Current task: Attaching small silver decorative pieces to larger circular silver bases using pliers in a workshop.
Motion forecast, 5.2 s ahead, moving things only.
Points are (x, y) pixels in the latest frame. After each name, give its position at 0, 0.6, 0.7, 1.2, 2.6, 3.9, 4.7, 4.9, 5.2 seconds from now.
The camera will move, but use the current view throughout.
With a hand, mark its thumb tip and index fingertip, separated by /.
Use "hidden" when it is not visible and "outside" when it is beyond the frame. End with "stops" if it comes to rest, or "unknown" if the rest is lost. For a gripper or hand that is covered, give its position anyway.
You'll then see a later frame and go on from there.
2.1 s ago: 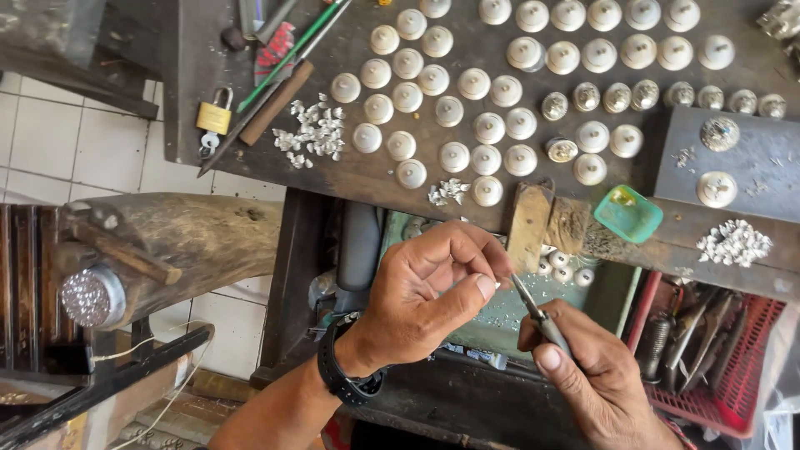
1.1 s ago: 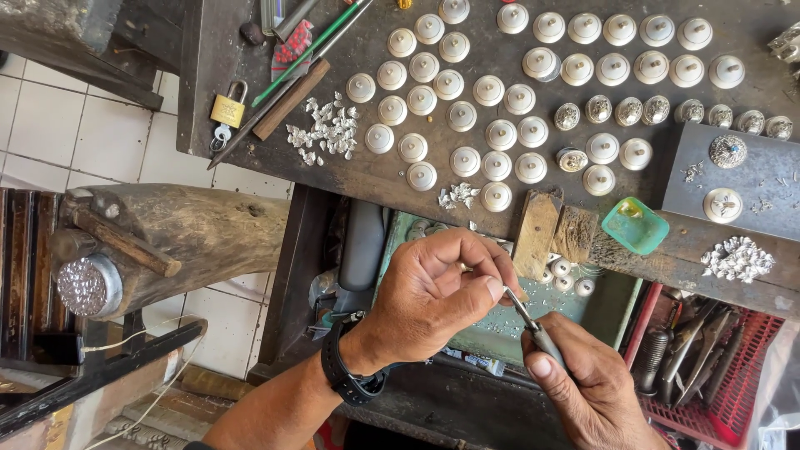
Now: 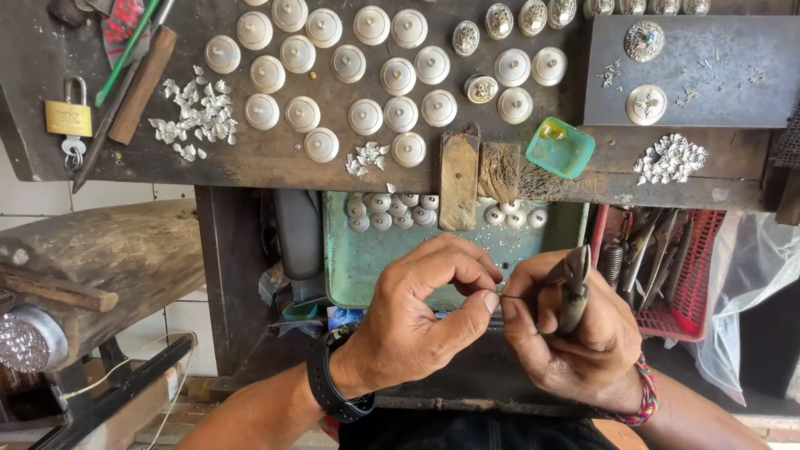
grey metal cutting pliers: (574, 292) (546, 274) (509, 278) (468, 287) (556, 293) (498, 285) (469, 291) stops
tiny silver decorative piece: (500, 295) (471, 285) (450, 273) (416, 249) (462, 271) (440, 274) (421, 257) stops
left hand: (491, 295)/(484, 297) (464, 282)/(461, 292) (443, 273)/(442, 277) (410, 251)/(408, 258) (453, 267)/(458, 277) (431, 266)/(430, 277) (412, 253)/(409, 262) stops
right hand: (512, 299)/(550, 302) (497, 306)/(533, 330) (499, 319)/(509, 333) (468, 319)/(451, 323) (496, 309)/(538, 331) (493, 317)/(498, 335) (469, 324)/(454, 325) stops

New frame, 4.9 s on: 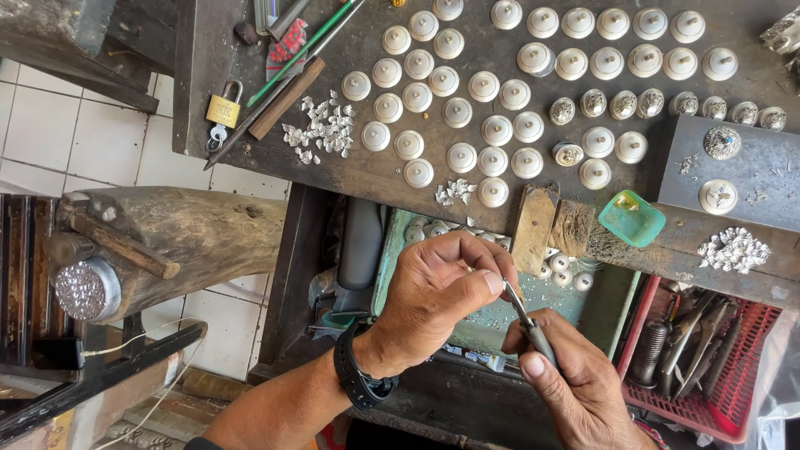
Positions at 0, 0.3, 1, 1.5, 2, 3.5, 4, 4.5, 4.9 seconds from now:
grey metal cutting pliers: (530, 328) (531, 326) (531, 328) (634, 372) (606, 382) (763, 312) (761, 314) (667, 358) (649, 355)
tiny silver decorative piece: (504, 284) (504, 283) (506, 284) (559, 331) hidden hidden hidden hidden hidden
tiny silver decorative piece: hidden hidden hidden hidden hidden (460, 207) (512, 269) (570, 338) (585, 350)
left hand: (498, 280)/(493, 288) (498, 279)/(492, 286) (498, 281)/(494, 290) (549, 324)/(544, 334) (567, 339)/(566, 343) (445, 213)/(455, 203) (477, 232)/(488, 234) (566, 330)/(582, 331) (573, 349)/(570, 335)
right hand: (530, 359)/(506, 355) (532, 357)/(509, 357) (530, 353)/(523, 361) (587, 360)/(639, 389) (628, 397)/(640, 403) (693, 289)/(702, 293) (685, 298)/(727, 356) (608, 355)/(645, 397) (596, 354)/(632, 393)

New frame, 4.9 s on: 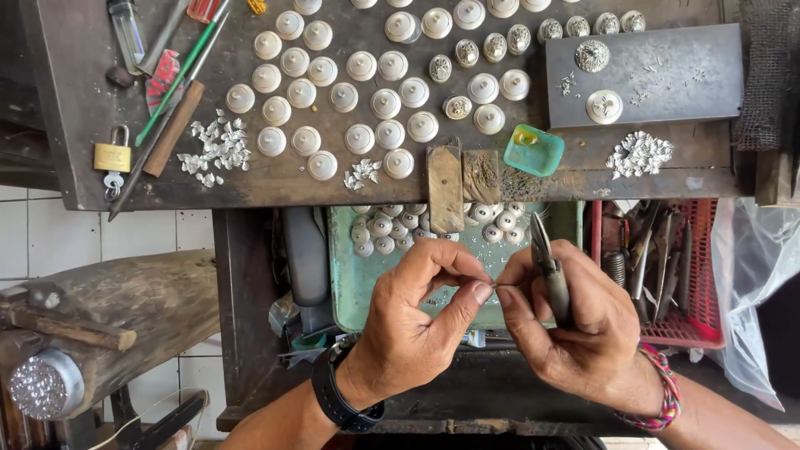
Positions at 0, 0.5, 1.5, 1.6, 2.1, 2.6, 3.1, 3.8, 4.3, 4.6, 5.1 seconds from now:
grey metal cutting pliers: (551, 270) (550, 257) (456, 292) (458, 290) (458, 291) (457, 291) (462, 290) (541, 252) (532, 311) (505, 287) (463, 291)
tiny silver decorative piece: (494, 285) (491, 292) (404, 253) (405, 252) (405, 253) (405, 253) (407, 252) (492, 271) (471, 293) (435, 267) (406, 252)
left hand: (482, 286)/(477, 274) (478, 293)/(480, 293) (399, 253)/(395, 264) (401, 256)/(395, 266) (400, 255)/(394, 262) (402, 256)/(395, 265) (404, 254)/(397, 264) (456, 290)/(454, 304) (466, 284)/(474, 289) (429, 264)/(427, 271) (399, 250)/(397, 257)
right hand: (505, 286)/(546, 312) (502, 293)/(545, 316) (457, 324)/(442, 319) (460, 321)/(442, 315) (458, 323)/(443, 317) (455, 321)/(449, 325) (459, 317)/(457, 325) (500, 273)/(534, 304) (479, 299)/(535, 333) (477, 317)/(500, 330) (465, 320)/(447, 324)

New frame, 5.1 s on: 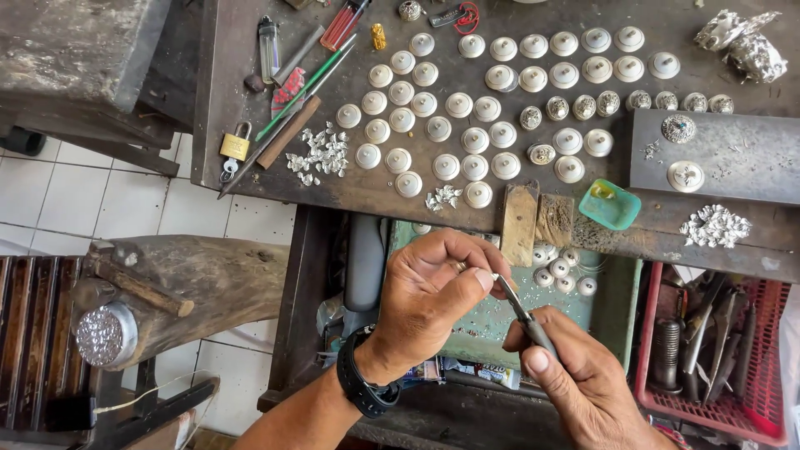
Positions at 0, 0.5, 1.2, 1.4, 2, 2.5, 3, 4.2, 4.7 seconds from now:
grey metal cutting pliers: (531, 325) (529, 326) (530, 325) (542, 325) (624, 335) (620, 327) (545, 325) (528, 328) (635, 347)
tiny silver decorative piece: (495, 276) (494, 277) (494, 278) (497, 281) (555, 335) (551, 332) (507, 288) (496, 282) (551, 322)
left hand: (489, 274)/(486, 280) (489, 276)/(484, 280) (490, 273)/(483, 283) (490, 279)/(489, 284) (546, 332)/(546, 335) (545, 329)/(541, 330) (502, 289)/(499, 298) (493, 283)/(486, 293) (544, 323)/(542, 326)
right hand: (533, 352)/(507, 354) (530, 350)/(514, 361) (529, 349)/(533, 368) (537, 352)/(532, 361) (567, 339)/(606, 362) (566, 333)/(594, 365) (543, 356)/(518, 354) (527, 352)/(525, 367) (568, 341)/(615, 361)

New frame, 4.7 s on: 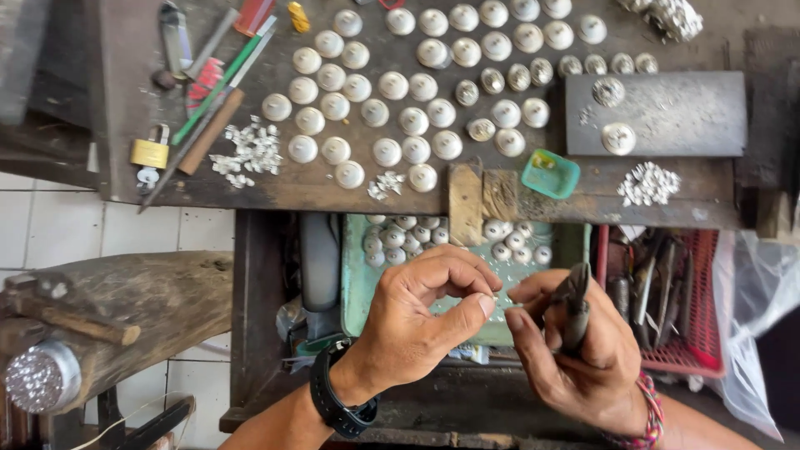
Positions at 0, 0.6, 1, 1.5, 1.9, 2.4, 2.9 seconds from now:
grey metal cutting pliers: (576, 309) (565, 301) (519, 302) (481, 308) (479, 307) (481, 305) (575, 308)
tiny silver decorative piece: (496, 296) (506, 308) (461, 281) (438, 265) (438, 267) (438, 265) (498, 312)
left hand: (489, 298)/(489, 301) (498, 307)/(497, 307) (455, 280)/(456, 284) (434, 270)/(429, 276) (435, 267)/(429, 276) (434, 266)/(431, 276) (492, 308)/(495, 312)
right hand: (515, 312)/(559, 326) (517, 311)/(550, 330) (494, 331)/(507, 346) (480, 337)/(460, 337) (478, 337)/(464, 337) (479, 332)/(478, 342) (509, 319)/(554, 344)

